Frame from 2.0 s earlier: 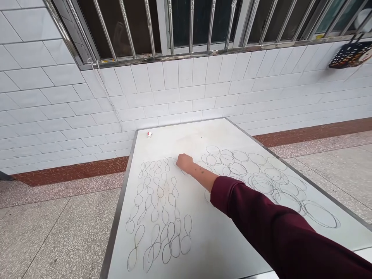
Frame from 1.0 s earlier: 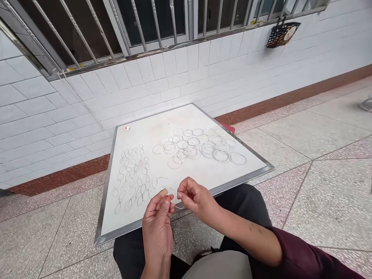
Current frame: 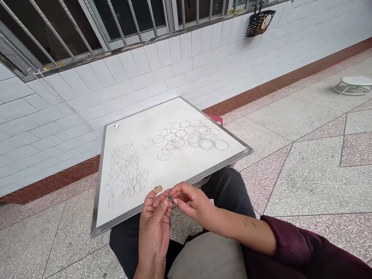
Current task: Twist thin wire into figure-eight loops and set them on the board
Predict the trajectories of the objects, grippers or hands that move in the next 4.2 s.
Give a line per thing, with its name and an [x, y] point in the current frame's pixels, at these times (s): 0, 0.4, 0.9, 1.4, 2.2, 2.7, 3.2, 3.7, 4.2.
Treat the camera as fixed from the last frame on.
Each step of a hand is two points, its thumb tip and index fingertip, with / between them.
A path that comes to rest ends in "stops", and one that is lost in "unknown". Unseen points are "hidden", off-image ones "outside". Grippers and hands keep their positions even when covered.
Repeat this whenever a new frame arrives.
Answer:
thin wire loop: [169, 197] [170, 197] [167, 199] [166, 202] [166, 202] [166, 201] [167, 202] [166, 204] [168, 206]
right hand: [174, 202]/[170, 197] [174, 202]/[171, 198] [172, 205]/[170, 202] [171, 208]/[171, 203] [172, 208]/[164, 203] [170, 205]/[167, 206] stops

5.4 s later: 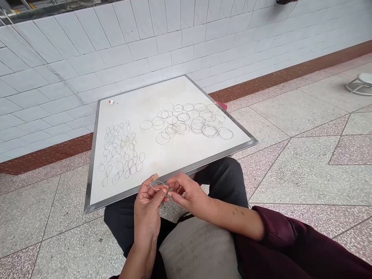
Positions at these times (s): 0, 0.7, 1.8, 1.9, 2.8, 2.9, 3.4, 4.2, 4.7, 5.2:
left hand: [167, 187]/[156, 176] [169, 186]/[158, 174] [170, 184]/[161, 175] [169, 184]/[161, 175] [170, 184]/[162, 174] [169, 184]/[161, 174] [169, 187]/[154, 168] [167, 186]/[156, 171] [164, 187]/[158, 174] [169, 190]/[165, 177]
right hand: [170, 195]/[167, 187] [168, 193]/[169, 188] [168, 192]/[170, 186] [168, 191]/[170, 186] [168, 192]/[170, 186] [168, 195]/[169, 187] [169, 185]/[171, 187] [167, 182]/[168, 186] [164, 185]/[166, 188] [168, 187]/[169, 189]

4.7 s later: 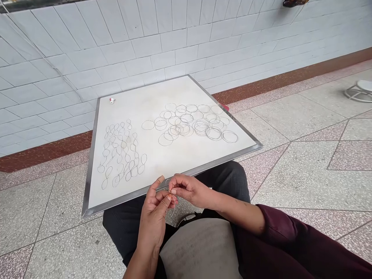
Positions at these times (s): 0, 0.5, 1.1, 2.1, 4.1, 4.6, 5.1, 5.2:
thin wire loop: [171, 195] [174, 199] [172, 193] [169, 192] [135, 122] [133, 123] [129, 124] [126, 135]
left hand: [170, 193]/[162, 178] [175, 196]/[169, 181] [169, 193]/[157, 176] [170, 190]/[156, 175] unknown
right hand: [170, 191]/[171, 193] [175, 193]/[174, 195] [171, 189]/[172, 190] [168, 189]/[171, 191] [134, 121]/[136, 122] unknown

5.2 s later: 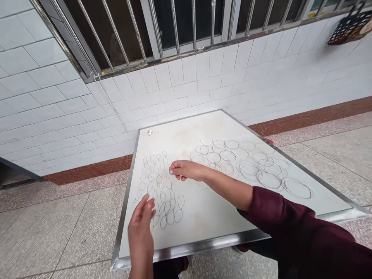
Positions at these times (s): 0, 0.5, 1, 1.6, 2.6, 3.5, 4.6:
thin wire loop: [169, 172] [172, 206] [180, 227] [190, 238] [198, 252] [202, 247] [211, 256]
left hand: [150, 206]/[148, 201] [166, 212]/[168, 208] [180, 230]/[178, 219] [190, 240]/[187, 225] [197, 253]/[181, 228] [201, 247]/[185, 227] [212, 260]/[197, 235]
right hand: [169, 172]/[172, 173] [172, 205]/[176, 206] [181, 221]/[183, 221] [191, 235]/[191, 231] [198, 252]/[195, 241] [201, 244]/[204, 235] [216, 255]/[210, 245]

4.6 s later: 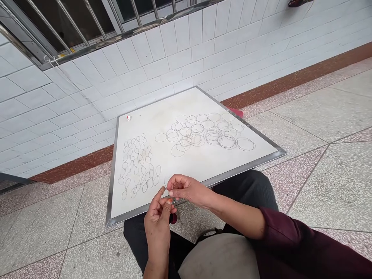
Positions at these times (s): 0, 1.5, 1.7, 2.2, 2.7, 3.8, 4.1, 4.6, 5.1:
thin wire loop: [169, 197] [178, 210] [176, 209] [178, 211] [181, 210] [182, 209] [181, 207] [179, 202] [179, 204]
left hand: [169, 199]/[163, 188] [183, 212]/[172, 198] [178, 212]/[173, 201] [176, 209]/[179, 207] [180, 210]/[184, 210] [186, 211]/[189, 221] [184, 211]/[188, 222] [177, 211]/[182, 205] [179, 209]/[184, 215]
right hand: [169, 194]/[169, 191] [179, 205]/[182, 201] [177, 205]/[181, 201] [177, 206]/[180, 202] [180, 207]/[183, 203] [181, 207]/[182, 205] [180, 206]/[182, 203] [179, 202]/[182, 200] [178, 203]/[181, 201]

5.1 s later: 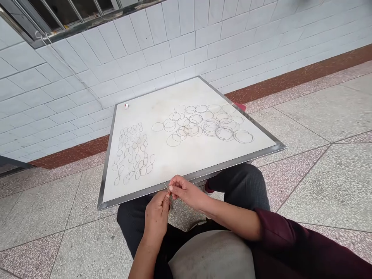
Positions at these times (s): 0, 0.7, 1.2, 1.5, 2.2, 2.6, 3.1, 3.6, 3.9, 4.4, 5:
thin wire loop: [169, 191] [169, 197] [168, 202] [168, 203] [172, 203] [170, 204] [166, 197] [167, 197] [168, 197] [166, 200] [166, 202]
left hand: [168, 196]/[173, 202] [168, 200]/[173, 205] [171, 204]/[172, 211] [170, 205]/[174, 212] [171, 210]/[174, 220] [168, 206]/[172, 209] [162, 199]/[164, 195] [163, 195]/[162, 188] [165, 196]/[162, 188] [163, 196]/[161, 186] [164, 197]/[162, 190]
right hand: [167, 189]/[171, 188] [169, 192]/[166, 183] [170, 203]/[168, 204] [170, 202]/[170, 206] [176, 202]/[178, 208] [173, 203]/[173, 206] [172, 198]/[172, 201] [170, 198]/[171, 199] [169, 197]/[171, 198] [168, 203]/[168, 202] [168, 202]/[167, 203]

